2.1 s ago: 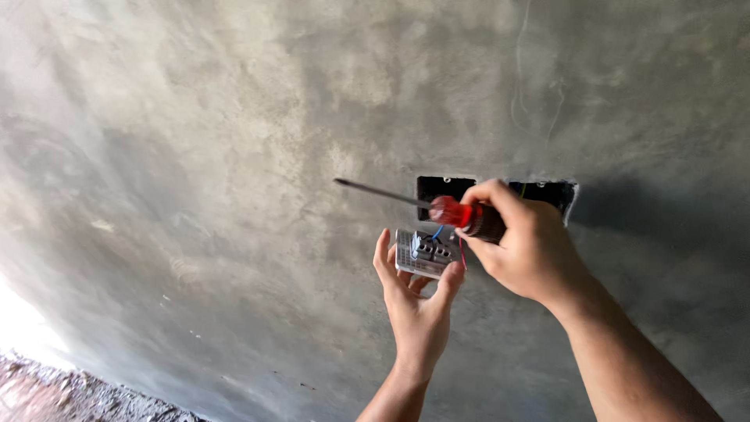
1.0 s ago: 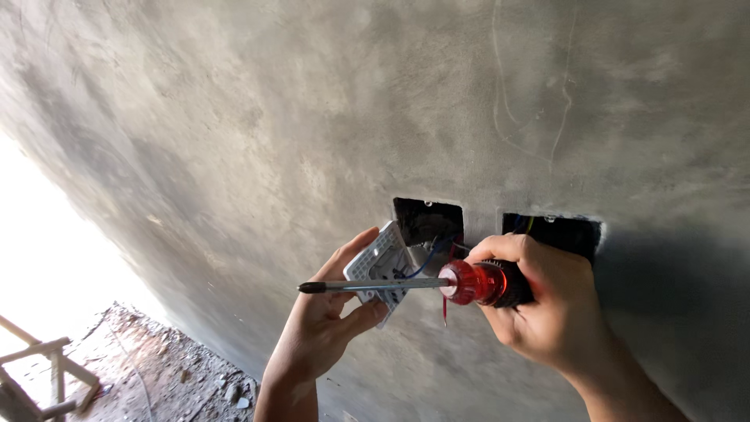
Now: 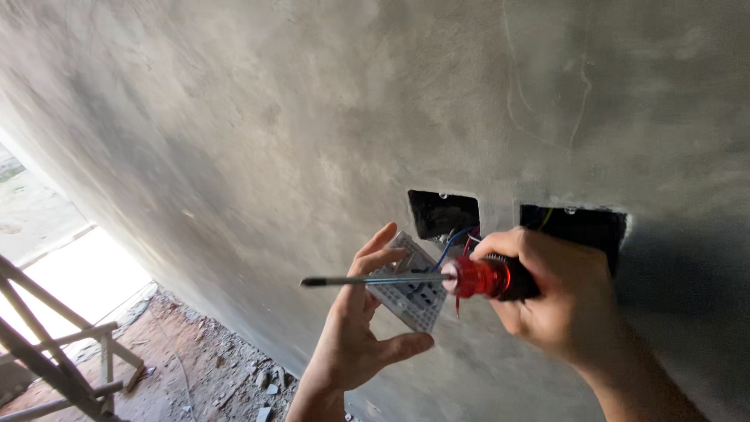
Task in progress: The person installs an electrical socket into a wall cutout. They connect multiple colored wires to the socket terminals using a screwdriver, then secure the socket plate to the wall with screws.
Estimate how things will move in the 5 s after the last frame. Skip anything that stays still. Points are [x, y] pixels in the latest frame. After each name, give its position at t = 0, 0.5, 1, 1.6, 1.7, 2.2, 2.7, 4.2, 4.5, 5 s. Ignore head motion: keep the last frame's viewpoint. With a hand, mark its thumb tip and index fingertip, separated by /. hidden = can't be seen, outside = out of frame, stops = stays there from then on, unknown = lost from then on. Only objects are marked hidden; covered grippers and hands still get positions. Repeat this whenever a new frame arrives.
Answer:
red and black screwdriver: [462, 277] [532, 349] outside outside outside outside outside outside outside outside
grey electrical socket: [410, 286] [409, 319] [442, 342] [441, 349] [442, 349] [452, 350] [443, 345] [449, 349] [454, 350] [448, 348]
blue, red and black wires: [462, 240] [441, 278] [456, 296] [457, 301] [457, 299] [470, 310] [458, 307] [464, 306] stops
left hand: [433, 343]/[404, 251] [420, 328]/[416, 296] [448, 347]/[446, 320] [450, 358]/[445, 329] [451, 354]/[445, 328] [464, 345]/[454, 301] [458, 341]/[437, 297] stops
right hand: [472, 269]/[479, 251] [547, 421]/[576, 394] outside outside outside outside outside outside outside outside

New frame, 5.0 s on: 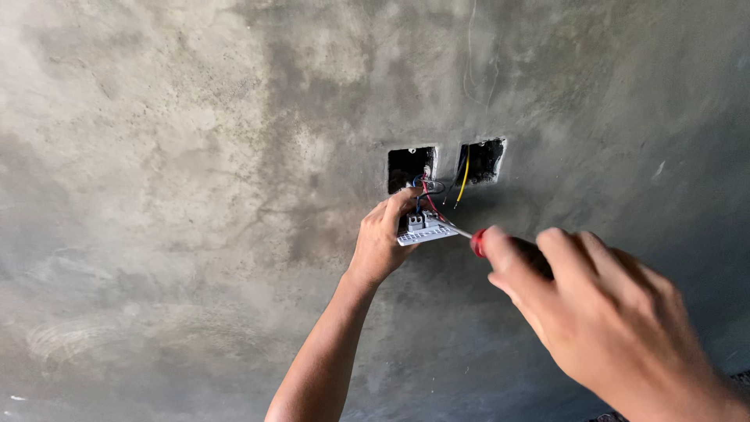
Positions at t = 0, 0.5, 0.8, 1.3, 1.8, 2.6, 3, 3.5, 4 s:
red and black screwdriver: [480, 243] [488, 248] [531, 239] [446, 185] [454, 177] [456, 181] [457, 178] [476, 176] [513, 231]
grey electrical socket: [425, 229] [424, 228] [428, 230] [443, 228] [434, 231] [450, 227] [447, 223] [433, 229] [427, 222]
blue, red and black wires: [425, 195] [424, 195] [426, 193] [440, 203] [437, 195] [443, 194] [440, 192] [441, 192] [431, 186]
left hand: [423, 229]/[414, 191] [422, 230]/[412, 189] [425, 232]/[415, 194] [441, 248]/[424, 201] [418, 246]/[423, 215] [443, 209]/[427, 171] [430, 202]/[415, 185] [424, 209]/[416, 186] [435, 256]/[424, 196]
right hand: [513, 287]/[503, 230] [534, 269]/[510, 230] [576, 252]/[580, 246] [443, 199]/[455, 183] [446, 200]/[450, 188] [451, 200]/[455, 190] [451, 200]/[459, 191] [464, 198]/[470, 179] [515, 259]/[516, 223]

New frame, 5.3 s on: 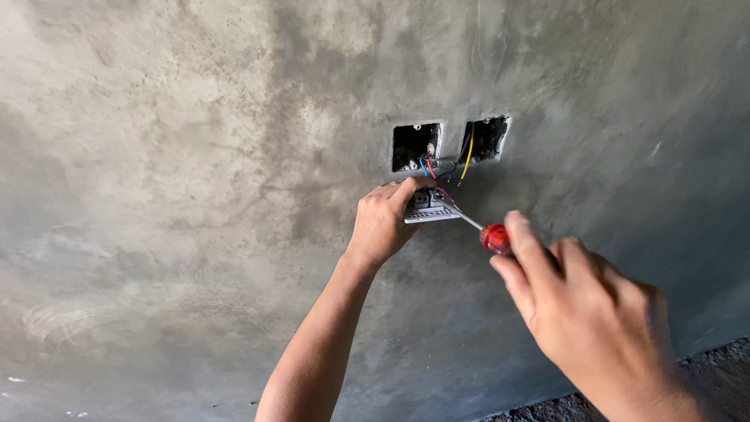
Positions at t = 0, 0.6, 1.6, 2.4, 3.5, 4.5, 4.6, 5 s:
red and black screwdriver: [495, 238] [486, 236] [515, 237] [460, 172] [455, 165] [449, 177] [447, 171] [450, 165]
grey electrical socket: [430, 206] [431, 205] [434, 208] [445, 210] [448, 207] [436, 214] stops
blue, red and black wires: [430, 170] [431, 168] [434, 170] [443, 182] [433, 174] stops
left hand: [428, 213]/[429, 184] [426, 212]/[428, 183] [430, 216]/[431, 186] [438, 236]/[431, 181] [427, 189]/[417, 179] [463, 226]/[410, 191] stops
right hand: [517, 283]/[524, 227] [488, 291]/[504, 229] [541, 254]/[541, 230] [449, 191]/[457, 172] [446, 186]/[446, 175] [448, 195]/[448, 181] [447, 188]/[447, 177] [442, 186]/[444, 174]

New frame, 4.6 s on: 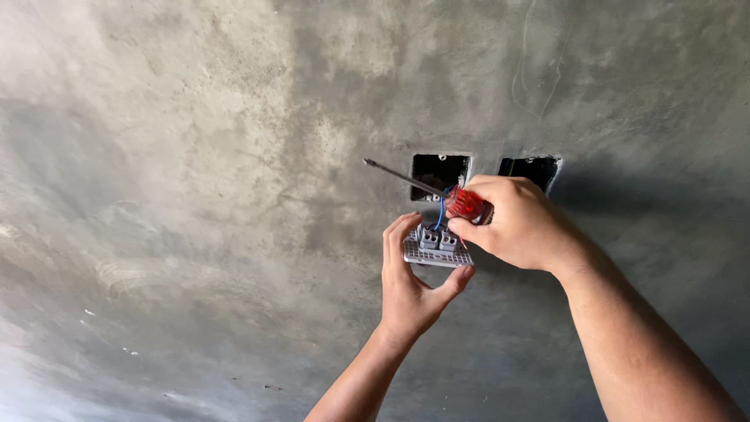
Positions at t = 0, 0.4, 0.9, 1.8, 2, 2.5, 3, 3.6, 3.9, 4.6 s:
red and black screwdriver: [461, 203] [466, 197] [459, 212] [451, 215] [460, 220] [588, 229] [510, 328] [458, 317] [451, 318] [446, 312]
left hand: [469, 269]/[415, 214] [469, 275]/[420, 218] [472, 271]/[422, 221] [471, 275]/[426, 222] [475, 286]/[424, 218] [431, 252]/[456, 217] [435, 244]/[449, 211] [436, 248]/[448, 211] [436, 242]/[448, 211] [434, 236]/[449, 211]
right hand: [453, 223]/[461, 210] [449, 220]/[459, 206] [451, 224]/[454, 211] [452, 227]/[448, 214] [458, 231]/[455, 214] [567, 268]/[595, 223] [505, 375]/[527, 329] [461, 363]/[473, 330] [456, 371]/[455, 329] [446, 378]/[451, 347]

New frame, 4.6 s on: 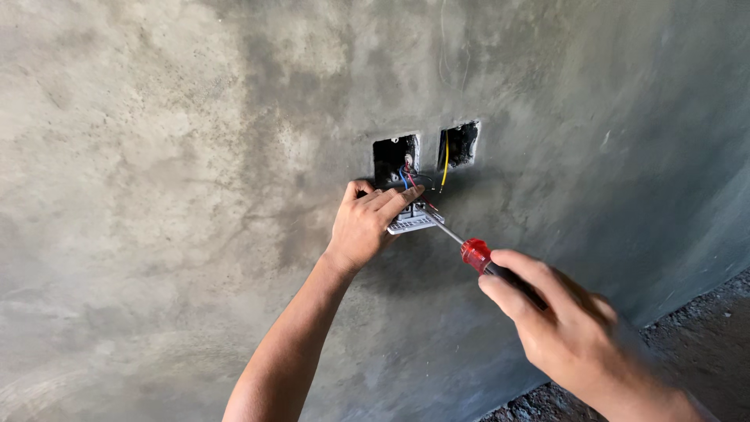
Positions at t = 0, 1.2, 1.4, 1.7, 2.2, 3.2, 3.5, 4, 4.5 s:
red and black screwdriver: [476, 253] [483, 241] [478, 247] [473, 247] [480, 253] [495, 251] [482, 261] [481, 255] [482, 252]
right hand: [495, 306]/[499, 272] [506, 287]/[537, 248] [503, 301]/[516, 265] [490, 304]/[524, 261] [497, 285]/[524, 254] [510, 285]/[520, 258] [521, 301]/[498, 274] [510, 283]/[489, 255] [490, 285]/[504, 234]

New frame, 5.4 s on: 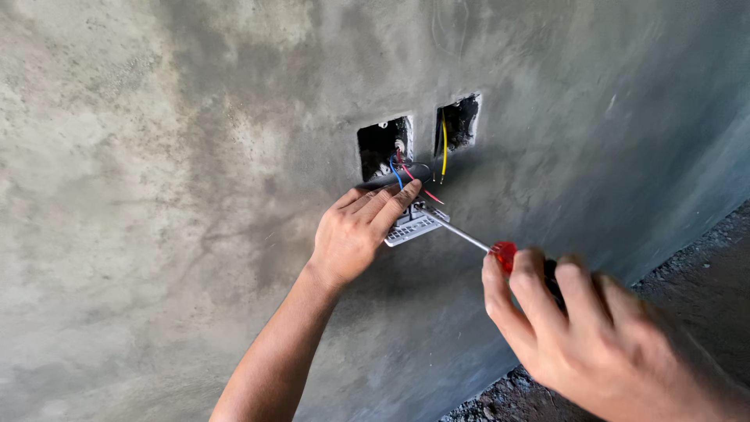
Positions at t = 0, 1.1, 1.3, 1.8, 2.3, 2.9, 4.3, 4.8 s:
red and black screwdriver: [503, 257] [460, 168] [435, 171] [429, 168] [403, 178] [404, 180] [410, 178] [444, 140]
grey electrical socket: [415, 224] [420, 228] [420, 230] [425, 231] [429, 237] stops
blue, red and black wires: [404, 175] [416, 184] [413, 188] [415, 194] [417, 203] [421, 205] [422, 206] [419, 196]
left hand: [395, 213]/[417, 177] [394, 217]/[396, 196] [398, 218]/[399, 198] [402, 221]/[406, 194] [399, 224]/[410, 195] [401, 225]/[412, 196] [403, 227]/[412, 202] [401, 227]/[410, 203]
right hand: [530, 294]/[511, 260] [450, 198]/[454, 161] [433, 200]/[432, 164] [429, 198]/[419, 162] [427, 203]/[397, 157] [433, 206]/[390, 145] [437, 208]/[391, 152] [442, 172]/[443, 153]

